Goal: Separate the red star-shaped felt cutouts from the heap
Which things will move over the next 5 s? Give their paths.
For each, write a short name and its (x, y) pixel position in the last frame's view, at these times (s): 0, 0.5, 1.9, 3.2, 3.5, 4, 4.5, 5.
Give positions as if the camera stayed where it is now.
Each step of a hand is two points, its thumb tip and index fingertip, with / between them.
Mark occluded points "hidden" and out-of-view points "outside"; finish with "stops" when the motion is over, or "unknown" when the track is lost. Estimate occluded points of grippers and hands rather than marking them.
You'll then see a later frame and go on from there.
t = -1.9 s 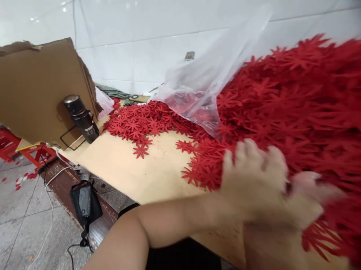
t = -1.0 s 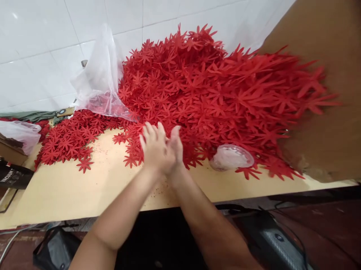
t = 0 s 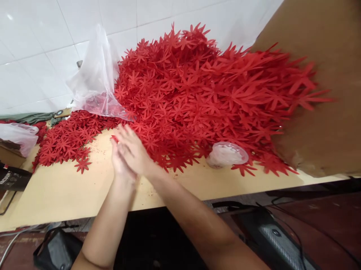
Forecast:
small stack of red felt star cutouts: (115, 140) (124, 144) (132, 142) (130, 144) (131, 144) (126, 146) (132, 146) (128, 146)
left hand: (116, 140)/(128, 128) (120, 139)/(131, 138) (133, 141)/(133, 145) (131, 140)/(132, 143) (134, 141)/(133, 145) (133, 144)/(130, 143) (142, 147)/(137, 144) (135, 143)/(132, 146)
right hand: (118, 147)/(113, 133) (126, 142)/(126, 134) (131, 143)/(131, 144) (130, 147)/(131, 141) (133, 143)/(133, 145) (140, 133)/(142, 137) (135, 135)/(141, 146) (147, 129)/(148, 134)

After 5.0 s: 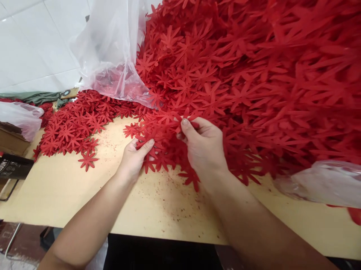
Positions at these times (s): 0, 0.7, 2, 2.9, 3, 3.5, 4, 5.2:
small stack of red felt star cutouts: (147, 142) (148, 143) (139, 137) (144, 139) (143, 138) (151, 130) (146, 133) (144, 138)
left hand: (158, 140)/(152, 142) (159, 139)/(152, 150) (153, 133)/(145, 136) (157, 137)/(150, 138) (156, 137)/(148, 137) (154, 137)/(151, 136) (147, 135)/(144, 134) (142, 143)/(144, 139)
right hand: (180, 119)/(180, 126) (151, 142)/(153, 138) (178, 121)/(182, 115) (167, 128)/(168, 127) (172, 124)/(176, 125) (166, 125)/(171, 140) (149, 143)/(155, 142) (171, 119)/(178, 135)

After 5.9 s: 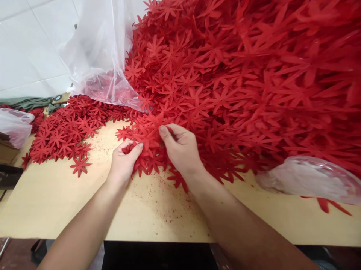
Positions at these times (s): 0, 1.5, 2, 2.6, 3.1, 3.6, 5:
left hand: (148, 144)/(139, 148) (137, 134)/(140, 142) (135, 136)/(138, 143) (139, 139)/(137, 141) (136, 141)/(134, 147) (153, 150)/(146, 147) (133, 134)/(137, 141)
right hand: (158, 125)/(165, 139) (166, 121)/(172, 136) (145, 141)/(148, 129) (150, 138)/(152, 136) (154, 127)/(173, 148) (148, 135)/(154, 144) (154, 135)/(158, 116)

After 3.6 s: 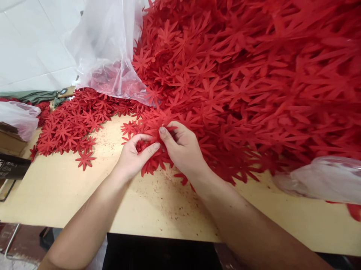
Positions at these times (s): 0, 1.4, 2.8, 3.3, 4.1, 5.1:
small stack of red felt star cutouts: (149, 143) (141, 140) (146, 137) (137, 137) (141, 135) (140, 140)
left hand: (161, 145)/(152, 142) (139, 128)/(144, 135) (158, 138)/(150, 136) (146, 134)/(138, 135) (143, 129)/(136, 135) (127, 121)/(141, 131)
right hand: (155, 128)/(161, 139) (162, 130)/(167, 108) (154, 127)/(170, 142) (175, 116)/(182, 109) (179, 117)/(182, 114) (138, 152)/(137, 141)

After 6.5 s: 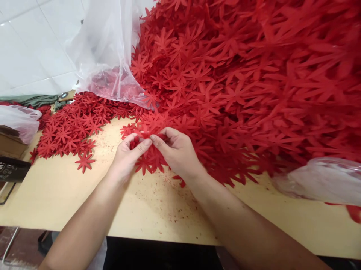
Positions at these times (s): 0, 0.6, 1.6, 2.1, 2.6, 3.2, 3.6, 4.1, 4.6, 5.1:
small stack of red felt star cutouts: (145, 138) (130, 135) (140, 140) (137, 140) (141, 137) (141, 142) (147, 152) (127, 153) (110, 152) (130, 137)
left hand: (151, 138)/(146, 138) (139, 132)/(130, 129) (149, 136)/(145, 142) (148, 136)/(143, 144) (151, 138)/(143, 142) (136, 134)/(145, 133) (153, 151)/(145, 152) (135, 157)/(132, 155) (110, 155)/(110, 156) (138, 136)/(132, 143)
right hand: (147, 136)/(157, 144) (157, 131)/(163, 137) (138, 146)/(142, 144) (174, 116)/(175, 129) (149, 138)/(150, 127) (182, 116)/(181, 94) (139, 161)/(141, 146) (148, 141)/(152, 138) (117, 149)/(127, 145) (158, 127)/(163, 142)

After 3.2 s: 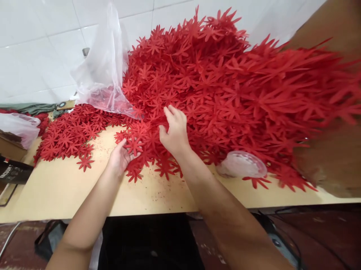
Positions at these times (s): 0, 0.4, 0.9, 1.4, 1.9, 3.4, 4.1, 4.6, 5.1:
small stack of red felt star cutouts: (133, 145) (137, 151) (123, 153) (111, 152) (125, 141) (138, 134) (139, 132) (141, 128) (137, 132)
left hand: (129, 139)/(136, 139) (141, 150)/(136, 152) (129, 154)/(127, 154) (111, 155)/(110, 156) (131, 141)/(126, 146) (142, 135)/(135, 141) (138, 134)/(131, 139) (143, 133)/(141, 131) (131, 133)/(128, 132)
right hand: (160, 127)/(159, 112) (132, 158)/(133, 148) (138, 143)/(140, 142) (116, 149)/(123, 147) (143, 134)/(148, 144) (155, 125)/(160, 136) (150, 129)/(154, 135) (143, 133)/(146, 136) (145, 132)/(148, 134)

